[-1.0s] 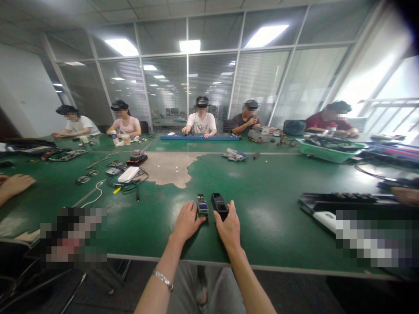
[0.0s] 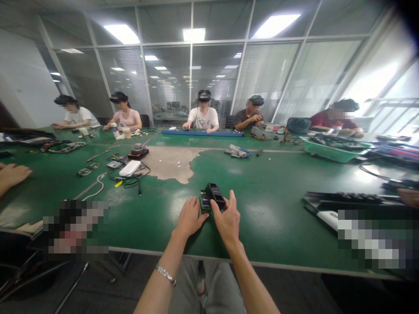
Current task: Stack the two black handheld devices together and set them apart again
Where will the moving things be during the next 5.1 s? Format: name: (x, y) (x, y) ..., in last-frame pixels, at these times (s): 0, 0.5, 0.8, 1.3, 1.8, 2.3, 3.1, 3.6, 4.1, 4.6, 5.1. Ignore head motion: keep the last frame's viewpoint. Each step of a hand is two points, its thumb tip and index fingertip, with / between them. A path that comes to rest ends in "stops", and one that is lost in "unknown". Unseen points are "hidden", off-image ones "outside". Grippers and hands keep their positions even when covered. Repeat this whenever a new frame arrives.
black handheld device casing: (215, 195) (207, 194) (206, 197) (206, 201) (206, 201) (206, 201) (206, 200) (210, 194) (228, 200) (225, 202) (225, 201)
right hand: (214, 200)/(233, 190) (204, 199)/(220, 188) (203, 203)/(219, 191) (218, 206)/(225, 196) (207, 209)/(221, 200) (203, 207)/(219, 197) (203, 206)/(218, 194) (208, 198)/(224, 188) (227, 204)/(243, 195) (223, 209)/(238, 196) (221, 208)/(240, 197)

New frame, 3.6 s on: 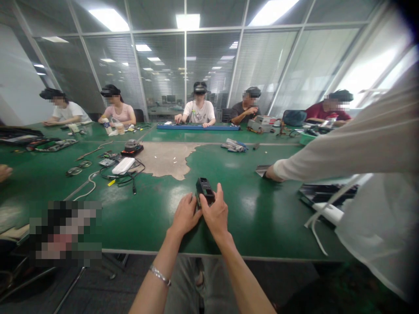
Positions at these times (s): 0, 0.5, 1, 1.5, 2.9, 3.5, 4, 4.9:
black handheld device casing: (206, 190) (225, 196) (222, 198) (221, 197) (221, 197) (219, 194) (204, 189) (201, 194)
left hand: (202, 209)/(201, 198) (203, 209)/(201, 200) (203, 209)/(201, 199) (204, 209)/(199, 197) (204, 211)/(199, 196) (202, 209)/(200, 197) (200, 208)/(199, 196) (198, 212)/(195, 192)
right hand: (204, 195)/(220, 184) (223, 200)/(239, 191) (220, 205)/(235, 192) (218, 204)/(237, 192) (215, 202)/(236, 187) (217, 199)/(235, 188) (202, 193)/(219, 179) (198, 199)/(213, 183)

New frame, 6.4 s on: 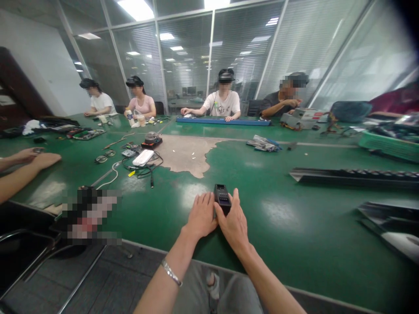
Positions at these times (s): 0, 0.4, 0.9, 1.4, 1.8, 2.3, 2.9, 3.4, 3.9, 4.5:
black handheld device casing: (222, 197) (227, 193) (248, 196) (246, 203) (246, 203) (246, 203) (246, 203) (244, 200) (229, 194) (223, 196)
left hand: (218, 213)/(215, 195) (224, 214)/(215, 195) (227, 216)/(217, 198) (225, 214)/(218, 198) (226, 215)/(218, 198) (226, 215)/(217, 197) (226, 214)/(217, 198) (225, 215)/(219, 199) (222, 215)/(218, 200) (219, 217)/(216, 198)
right hand: (216, 203)/(237, 189) (223, 202)/(248, 186) (242, 202)/(269, 190) (241, 206)/(265, 195) (236, 209)/(263, 197) (239, 208)/(267, 196) (241, 208)/(265, 197) (242, 205)/(265, 194) (225, 198)/(247, 184) (219, 199)/(238, 185)

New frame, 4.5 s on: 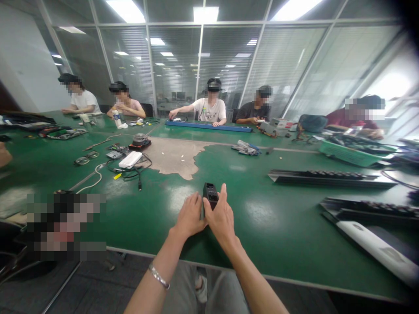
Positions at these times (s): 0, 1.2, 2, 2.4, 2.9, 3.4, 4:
black handheld device casing: (211, 195) (211, 200) (210, 200) (209, 200) (211, 199) (222, 195) (227, 201)
right hand: (207, 199)/(225, 185) (205, 206)/(227, 191) (205, 206)/(223, 190) (205, 206)/(222, 190) (207, 205)/(224, 190) (219, 201)/(240, 188) (222, 208)/(242, 196)

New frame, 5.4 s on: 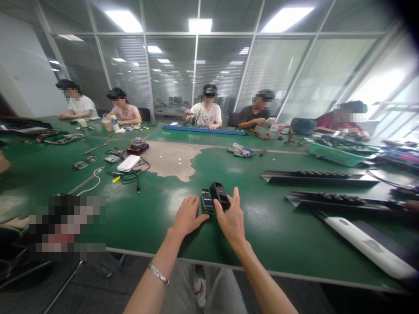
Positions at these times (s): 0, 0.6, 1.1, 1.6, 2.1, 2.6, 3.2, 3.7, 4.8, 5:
black handheld device casing: (219, 195) (209, 194) (208, 199) (207, 202) (207, 202) (208, 200) (208, 196) (221, 193) (227, 202) (227, 202)
left hand: (208, 216)/(202, 202) (205, 216)/(198, 194) (204, 215)/(197, 193) (210, 219)/(198, 195) (209, 218)/(200, 198) (202, 213)/(198, 193) stops
right hand: (217, 200)/(237, 187) (205, 198)/(222, 184) (204, 203)/(220, 188) (217, 204)/(225, 192) (214, 206)/(225, 196) (203, 204)/(222, 190) (204, 202)/(221, 189) (217, 197)/(236, 186) (224, 206)/(245, 196) (221, 207)/(244, 197)

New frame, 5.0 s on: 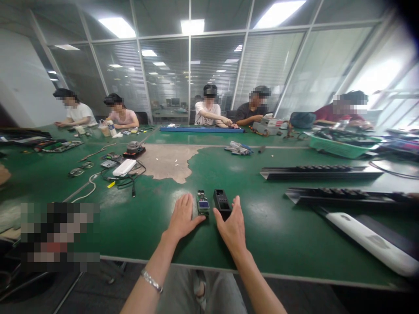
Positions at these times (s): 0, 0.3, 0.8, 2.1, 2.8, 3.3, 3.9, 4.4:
black handheld device casing: (221, 202) (221, 202) (221, 202) (222, 203) (202, 196) (202, 202) stops
left hand: (205, 217)/(193, 196) (205, 217)/(194, 196) (205, 216)/(193, 197) (205, 218)/(195, 198) (199, 218)/(193, 196) stops
right hand: (216, 209)/(238, 197) (216, 210)/(237, 197) (218, 211)/(236, 198) (219, 210)/(237, 197) (201, 201)/(217, 186) (199, 210)/(216, 194) stops

